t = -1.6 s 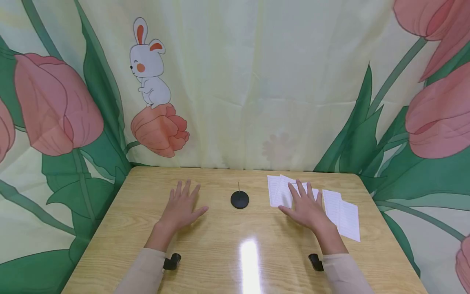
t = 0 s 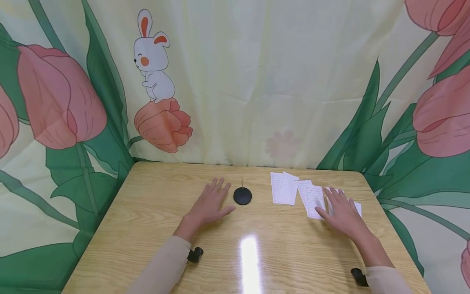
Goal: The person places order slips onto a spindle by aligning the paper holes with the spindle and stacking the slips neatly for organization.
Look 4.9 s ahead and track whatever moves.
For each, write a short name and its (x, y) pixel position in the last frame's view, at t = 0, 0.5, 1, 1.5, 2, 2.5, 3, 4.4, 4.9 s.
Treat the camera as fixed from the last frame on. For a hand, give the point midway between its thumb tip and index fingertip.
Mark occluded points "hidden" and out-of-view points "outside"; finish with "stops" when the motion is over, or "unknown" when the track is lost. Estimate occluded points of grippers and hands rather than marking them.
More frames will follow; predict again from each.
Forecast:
white order slip: (357, 210) (357, 210) (357, 210) (350, 215) (351, 214) (351, 213) (351, 213) (337, 192) (325, 180)
left hand: (235, 196) (243, 195) stops
right hand: (324, 199) (349, 199) (363, 213) (358, 228) (361, 226) (361, 223) (361, 223) (349, 198) (336, 187)

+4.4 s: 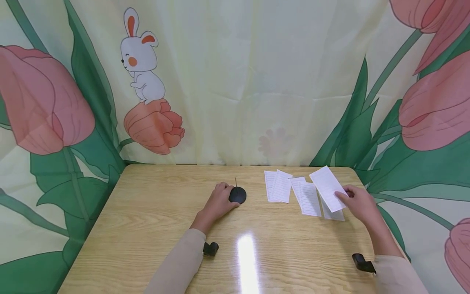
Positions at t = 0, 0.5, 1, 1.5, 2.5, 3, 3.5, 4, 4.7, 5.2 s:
white order slip: (329, 189) (318, 178) (303, 170) (292, 169) (270, 168) (261, 172) (257, 174) (255, 177) stops
left hand: (239, 196) (239, 196) (239, 196) (235, 190) (237, 161) (242, 162) (240, 166) (239, 170) (239, 173) (239, 174)
right hand: (341, 194) (329, 183) (315, 176) (304, 174) (281, 173) (272, 175) (268, 177) stops

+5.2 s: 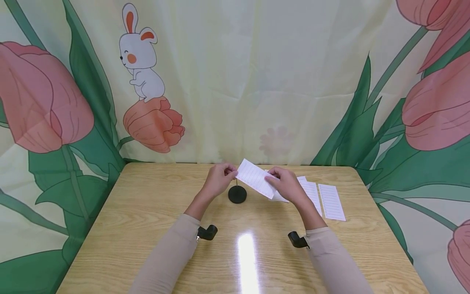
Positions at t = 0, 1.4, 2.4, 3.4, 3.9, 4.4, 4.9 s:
white order slip: (256, 178) (256, 182) (254, 193) (252, 203) stops
left hand: (239, 173) (239, 175) (238, 183) (239, 190) (237, 189) (237, 192) (238, 194)
right hand: (268, 178) (267, 182) (265, 195) (265, 208) (272, 208) (301, 204) (329, 204)

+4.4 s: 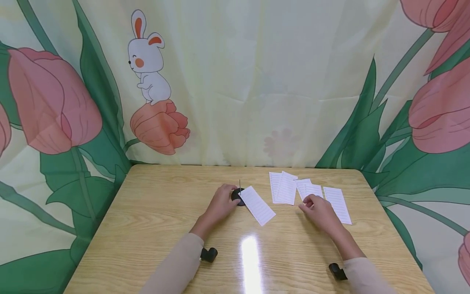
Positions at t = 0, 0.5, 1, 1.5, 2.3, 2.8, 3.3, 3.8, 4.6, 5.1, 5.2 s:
white order slip: (338, 204) (338, 204) (338, 204) (336, 204) (337, 205) (338, 205) (338, 203) (342, 197) (327, 185) (317, 179) (313, 178)
left hand: (241, 194) (242, 196) (242, 196) (242, 197) (242, 197) (241, 198) (242, 197) (242, 197) (241, 193) (240, 184) (240, 182)
right hand: (306, 206) (334, 206) (350, 211) (349, 217) (349, 218) (349, 219) (354, 213) (360, 207) (344, 196) (333, 188) (331, 186)

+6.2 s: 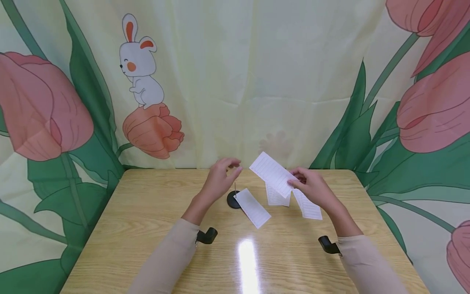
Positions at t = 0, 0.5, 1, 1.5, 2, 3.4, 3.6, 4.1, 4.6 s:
white order slip: (272, 174) (263, 177) (259, 178) (258, 182) (256, 183) (255, 185) (255, 187) (253, 195) (252, 202)
left hand: (244, 166) (245, 168) (242, 170) (239, 175) (238, 177) (237, 180) (237, 181) (236, 186) (237, 192)
right hand: (291, 181) (281, 182) (276, 184) (275, 184) (274, 185) (273, 188) (272, 190) (269, 199) (268, 209)

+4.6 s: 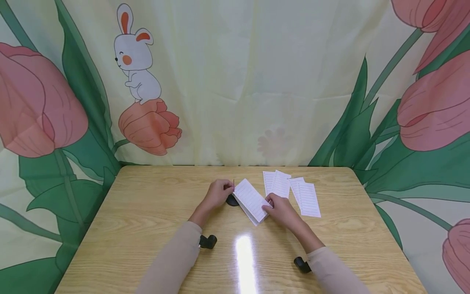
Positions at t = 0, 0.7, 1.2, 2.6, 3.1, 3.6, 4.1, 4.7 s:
right hand: (267, 207) (264, 212) (266, 214) (318, 205) stops

